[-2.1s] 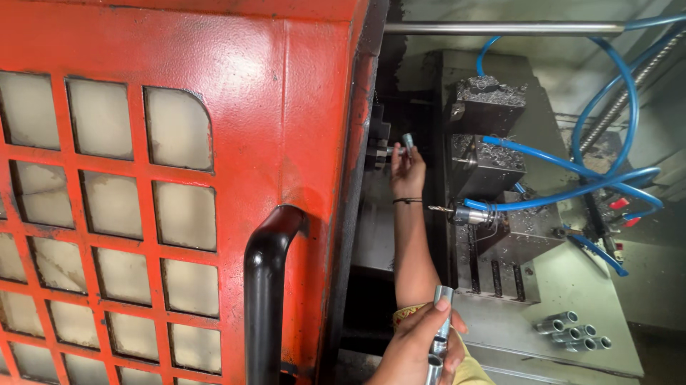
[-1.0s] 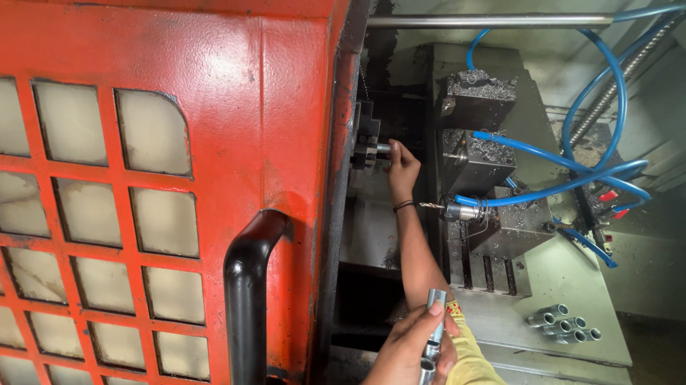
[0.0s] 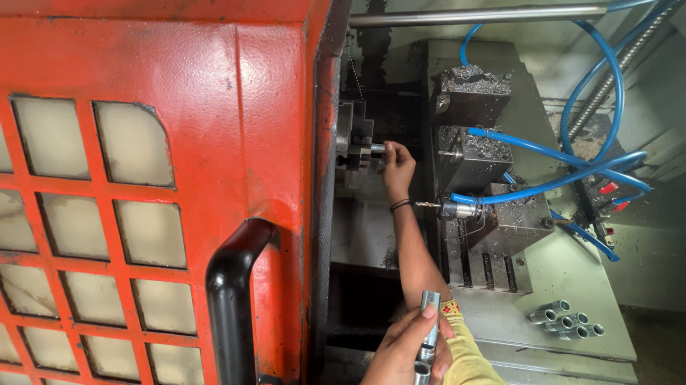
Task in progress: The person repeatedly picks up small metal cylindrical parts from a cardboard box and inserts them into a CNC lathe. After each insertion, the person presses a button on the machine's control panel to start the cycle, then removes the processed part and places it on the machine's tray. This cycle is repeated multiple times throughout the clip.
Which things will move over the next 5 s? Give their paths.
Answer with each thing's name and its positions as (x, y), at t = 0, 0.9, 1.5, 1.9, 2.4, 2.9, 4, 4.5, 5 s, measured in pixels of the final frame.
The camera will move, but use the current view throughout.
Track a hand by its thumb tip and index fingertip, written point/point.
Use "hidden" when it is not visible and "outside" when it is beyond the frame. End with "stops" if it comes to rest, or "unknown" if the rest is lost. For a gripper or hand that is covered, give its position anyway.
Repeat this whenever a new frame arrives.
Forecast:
small silver metal sleeve: (421, 374) (424, 376) (427, 377) (420, 381) outside outside outside outside outside
small silver metal sleeve: (429, 311) (434, 317) (436, 317) (434, 307) (437, 306) (411, 314) (459, 370) (456, 355) (436, 345)
small silver metal sleeve: (426, 352) (429, 358) (432, 360) (432, 351) (435, 349) (406, 348) outside outside outside
left hand: (430, 305)/(446, 333) (433, 312)/(448, 340) (436, 315)/(452, 342) (432, 306)/(451, 331) (438, 301)/(455, 327) (406, 308)/(428, 329) (459, 366)/outside (462, 360)/(471, 379) (436, 343)/(450, 368)
right hand: (388, 143)/(383, 143) (390, 140)/(384, 160) (383, 144)/(380, 156) (381, 145)/(378, 156) (381, 144)/(378, 155) (414, 277)/(408, 268) outside outside outside

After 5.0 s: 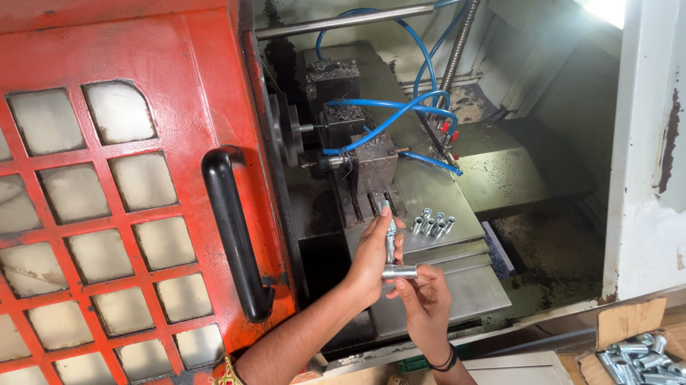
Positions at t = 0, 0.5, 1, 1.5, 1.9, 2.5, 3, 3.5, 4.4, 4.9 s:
small silver metal sleeve: (305, 127) (305, 127) (305, 127) (305, 127) (305, 127) (305, 127) (305, 127) (324, 139) hidden hidden
small silver metal sleeve: (400, 273) (430, 268) (438, 268) (437, 268) (446, 273) (363, 173) (325, 128) (322, 119) (309, 124) (309, 124)
small silver metal sleeve: (386, 215) (392, 220) (408, 226) (412, 224) (410, 213) (418, 203) (402, 189) (406, 197) (419, 200) (424, 199)
small silver metal sleeve: (390, 247) (392, 255) (401, 261) hidden hidden hidden hidden hidden hidden hidden
left hand: (385, 211)/(400, 228) (389, 212)/(403, 235) (411, 223)/(422, 243) (414, 229)/(426, 228) (411, 219)/(421, 225) (421, 212)/(407, 201) (405, 201)/(390, 185) (408, 210)/(392, 193) (422, 207)/(406, 198) (424, 209)/(409, 203)
right hand: (399, 282)/(408, 268) (431, 278)/(452, 267) (436, 277)/(454, 250) (435, 278)/(446, 255) (446, 282)/(457, 264) (384, 241)/(384, 221) (328, 129)/(327, 126) (331, 121)/(329, 119) (316, 126)/(313, 119) (315, 123)/(312, 115)

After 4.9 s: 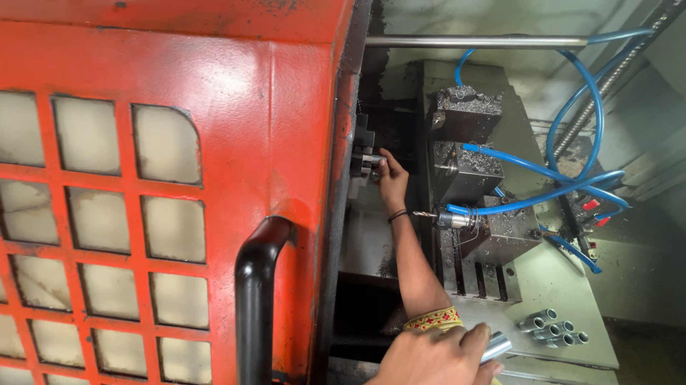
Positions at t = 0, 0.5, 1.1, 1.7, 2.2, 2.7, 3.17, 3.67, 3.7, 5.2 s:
small silver metal sleeve: hidden (513, 344) outside hidden hidden hidden hidden hidden hidden hidden
small silver metal sleeve: (373, 159) (384, 176) stops
small silver metal sleeve: (494, 346) (484, 371) outside outside outside outside outside outside outside outside
left hand: (490, 365)/(470, 337) outside/(488, 347) outside outside outside outside outside outside outside outside/(522, 384)
right hand: (380, 158)/(380, 147) (540, 384)/(517, 355) outside outside outside outside outside outside outside outside

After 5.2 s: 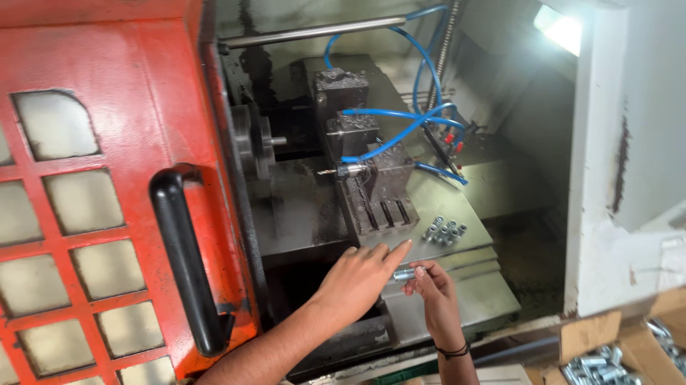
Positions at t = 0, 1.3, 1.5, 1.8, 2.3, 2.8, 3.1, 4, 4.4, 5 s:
small silver metal sleeve: (405, 275) (296, 129) (279, 141) (276, 139) (276, 138) (276, 138) (285, 140) stops
small silver metal sleeve: hidden hidden hidden hidden hidden hidden hidden (389, 283) (408, 288) (421, 278)
left hand: (372, 278)/(403, 241) (342, 225)/(342, 196) (343, 227)/(345, 198) (346, 230)/(347, 199) (359, 229)/(358, 204) (375, 229)/(369, 202) (353, 242)/(355, 202) (384, 286)/(398, 262) (405, 292)/(419, 273) (423, 288)/(430, 270)
right hand: (418, 269)/(409, 268) (301, 132)/(297, 129) (288, 137)/(285, 133) (282, 135)/(279, 131) (280, 136)/(279, 127) (279, 133)/(277, 123) (285, 167)/(283, 159) outside outside (419, 296)/(416, 262)

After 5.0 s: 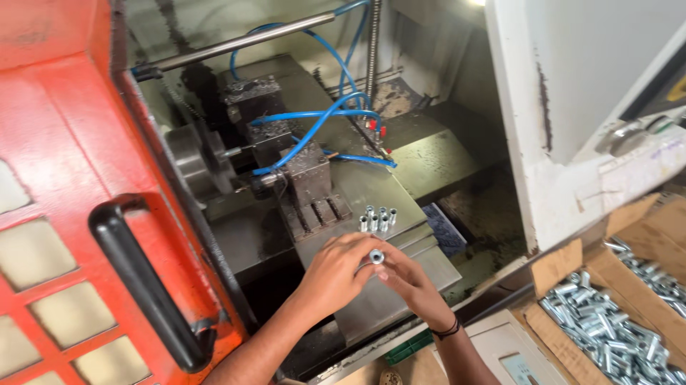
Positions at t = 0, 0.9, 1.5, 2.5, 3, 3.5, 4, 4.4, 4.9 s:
small silver metal sleeve: (376, 257) (380, 253) (380, 255) (383, 256) (351, 259) (260, 169) (248, 131) (230, 149) (230, 148)
left hand: (377, 266)/(379, 247) (374, 264)/(367, 247) (371, 267)/(368, 249) (375, 268)/(371, 248) (332, 266)/(324, 253) (315, 233)/(310, 220) (316, 221)/(308, 216) (318, 223)/(312, 219) (337, 225)/(327, 227)
right hand: (380, 274)/(371, 242) (386, 262)/(382, 244) (384, 264)/(382, 246) (386, 264)/(382, 246) (354, 263)/(348, 256) (259, 172)/(258, 167) (251, 135)/(247, 135) (240, 146)/(235, 142) (235, 147)/(232, 138)

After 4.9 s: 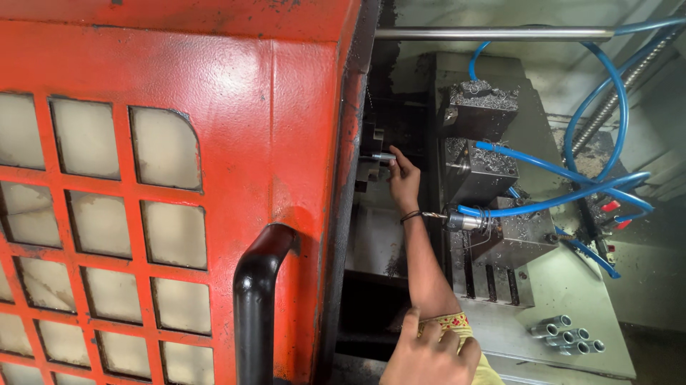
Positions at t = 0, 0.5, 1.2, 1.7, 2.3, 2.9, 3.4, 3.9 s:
left hand: (469, 357)/(454, 347) (477, 358)/(462, 349) outside/(477, 347) outside outside outside outside outside
right hand: (390, 159)/(391, 146) (390, 158)/(391, 146) outside outside outside outside outside outside

